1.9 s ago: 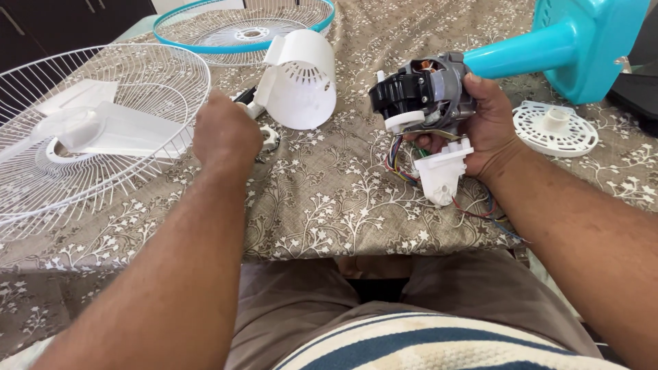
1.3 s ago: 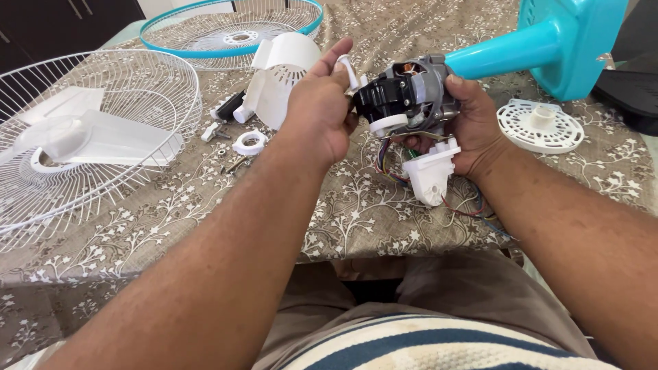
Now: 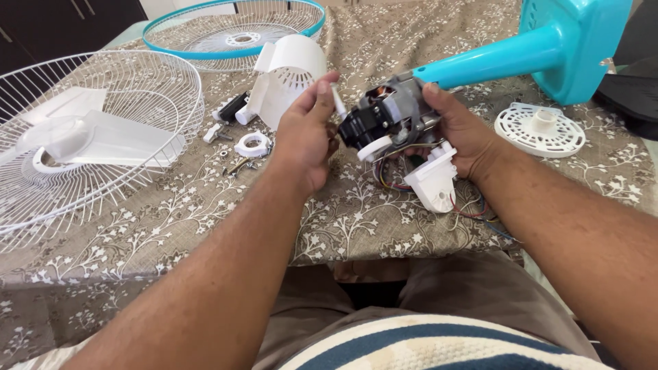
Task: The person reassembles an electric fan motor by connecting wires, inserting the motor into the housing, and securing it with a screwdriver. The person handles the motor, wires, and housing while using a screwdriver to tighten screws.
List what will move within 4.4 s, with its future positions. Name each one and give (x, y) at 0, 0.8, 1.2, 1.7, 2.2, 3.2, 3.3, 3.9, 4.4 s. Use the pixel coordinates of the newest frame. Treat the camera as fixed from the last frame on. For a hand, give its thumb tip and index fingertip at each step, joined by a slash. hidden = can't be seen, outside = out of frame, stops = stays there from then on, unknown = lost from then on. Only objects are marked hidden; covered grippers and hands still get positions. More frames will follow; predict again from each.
fan motor assembly with wires and white bracket: (391, 117) (386, 120) (392, 117) (398, 82) (386, 85) (387, 135) (388, 135) (384, 132) (386, 74)
left hand: (324, 90)/(336, 81) (331, 101)/(330, 89) (322, 90)/(347, 93) (378, 113)/(354, 88) (398, 162)/(360, 106) (357, 178)/(343, 113) (356, 171)/(352, 123) (404, 140)/(380, 127) (400, 133)/(338, 29)
right hand: (429, 86)/(395, 94) (422, 95)/(392, 106) (429, 87)/(398, 94) (437, 73)/(406, 79) (407, 144)/(414, 86) (413, 94)/(391, 108) (411, 95)/(390, 107) (408, 92)/(393, 108) (416, 67)/(428, 34)

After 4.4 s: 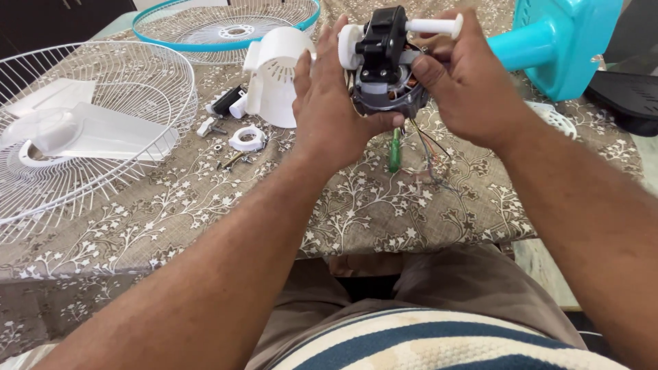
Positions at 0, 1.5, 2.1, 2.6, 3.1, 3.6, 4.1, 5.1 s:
fan motor assembly with wires and white bracket: (386, 67) (383, 117) stops
left hand: (399, 127)/(337, 20) (374, 148)/(350, 124) (389, 166)/(366, 127) (387, 156)/(373, 134) (375, 144)/(367, 144) (379, 143)/(374, 140) (378, 143)/(374, 142) (379, 146)/(375, 147)
right hand: (417, 60)/(429, 26) (408, 119)/(412, 96) (416, 129)/(409, 99) (442, 118)/(433, 116) (440, 115)/(434, 116) (441, 109)/(434, 112) (443, 119)/(441, 108) (450, 116)/(449, 106)

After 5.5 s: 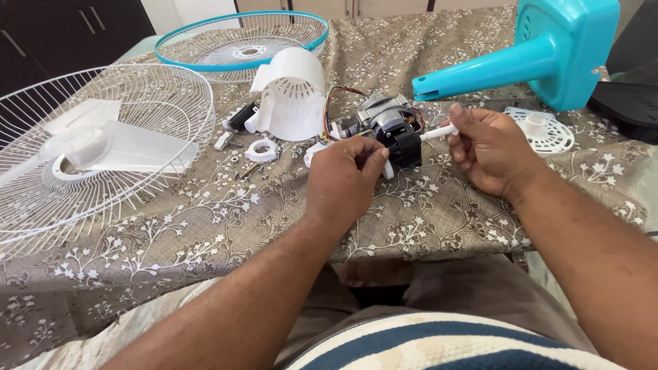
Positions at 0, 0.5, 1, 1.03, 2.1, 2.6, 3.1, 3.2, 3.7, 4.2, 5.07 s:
right hand: (456, 108)/(455, 127) (457, 128)/(454, 118) (458, 110)/(447, 125) (457, 113)/(447, 124) (474, 102)/(445, 120) (469, 123)/(452, 111) (456, 127)/(454, 115) (467, 131)/(457, 109) (459, 133)/(454, 122) (458, 121)/(450, 127) (453, 116)/(441, 121)

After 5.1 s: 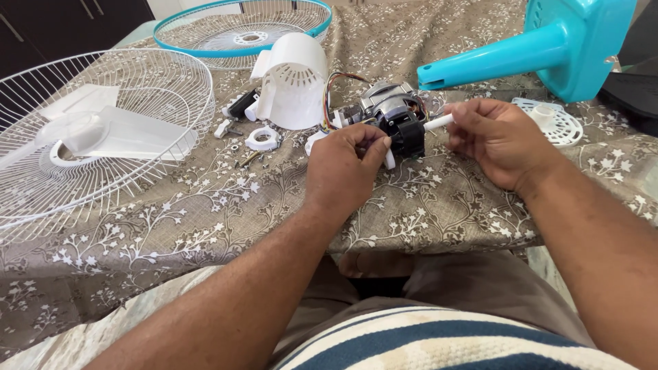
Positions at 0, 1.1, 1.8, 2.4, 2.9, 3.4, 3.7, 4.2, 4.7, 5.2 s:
left hand: (387, 140)/(384, 141) (388, 143)/(385, 144) (387, 141)/(384, 143) (402, 154)/(381, 133) (402, 165)/(378, 136) (401, 163)/(378, 135) (403, 161)/(378, 135) (402, 159)/(380, 138) (400, 154)/(382, 138) (388, 145)/(382, 141)
right hand: (460, 104)/(447, 109) (462, 118)/(449, 111) (456, 109)/(455, 126) (456, 106)/(449, 118) (459, 99)/(449, 117) (463, 117)/(454, 109) (459, 105)/(447, 116) (471, 85)/(445, 115) (458, 96)/(455, 135) (455, 122)/(444, 111)

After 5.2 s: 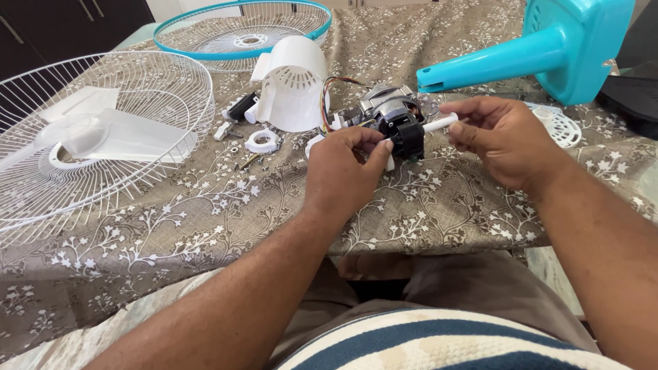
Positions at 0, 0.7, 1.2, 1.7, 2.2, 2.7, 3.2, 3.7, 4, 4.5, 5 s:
left hand: (389, 147)/(383, 143) (369, 144)/(374, 140) (376, 147)/(376, 143) (376, 147)/(375, 144) (373, 146)/(375, 141) (380, 142)/(380, 140) (381, 145)/(379, 143) (377, 144)/(375, 142) (377, 140)/(376, 136) (367, 135)/(371, 132) (347, 131)/(352, 122)
right hand: (455, 124)/(445, 113) (462, 126)/(452, 111) (466, 112)/(454, 115) (468, 112)/(458, 114) (466, 126)/(456, 113) (465, 117)/(455, 110) (464, 119)/(460, 127) (462, 122)/(455, 120) (464, 124)/(456, 113) (465, 124)/(453, 111) (461, 126)/(449, 112)

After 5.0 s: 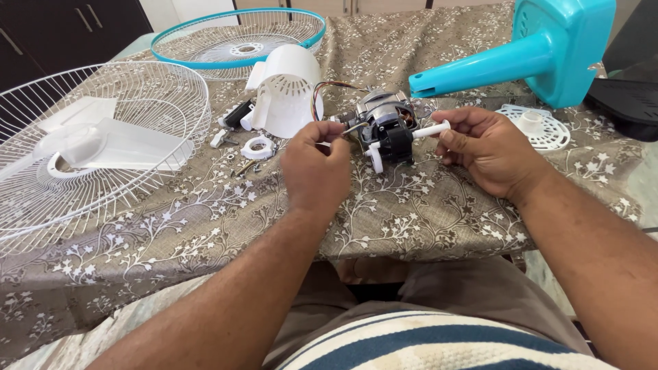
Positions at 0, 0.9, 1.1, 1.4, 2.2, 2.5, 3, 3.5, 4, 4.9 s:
fan motor assembly with wires and white bracket: (387, 124) (385, 124) (385, 126) (385, 125) (379, 124) (376, 126) (410, 92) (392, 114) (381, 116) (365, 140)
left hand: (338, 140)/(343, 131) (323, 138)/(293, 123) (326, 138)/(294, 123) (329, 140)/(297, 123) (331, 145)/(294, 113) (336, 139)/(299, 81) (322, 111)/(317, 108) (339, 114)/(368, 132) (349, 80)/(391, 107) (361, 106)/(369, 132)
right hand: (449, 133)/(437, 119) (466, 105)/(444, 132) (443, 125)/(436, 126) (449, 112)/(442, 144) (356, 140)/(379, 88) (368, 143)/(380, 88) (449, 69)/(392, 73) (435, 105)/(383, 101) (414, 105)/(373, 100) (491, 82)/(527, 65)

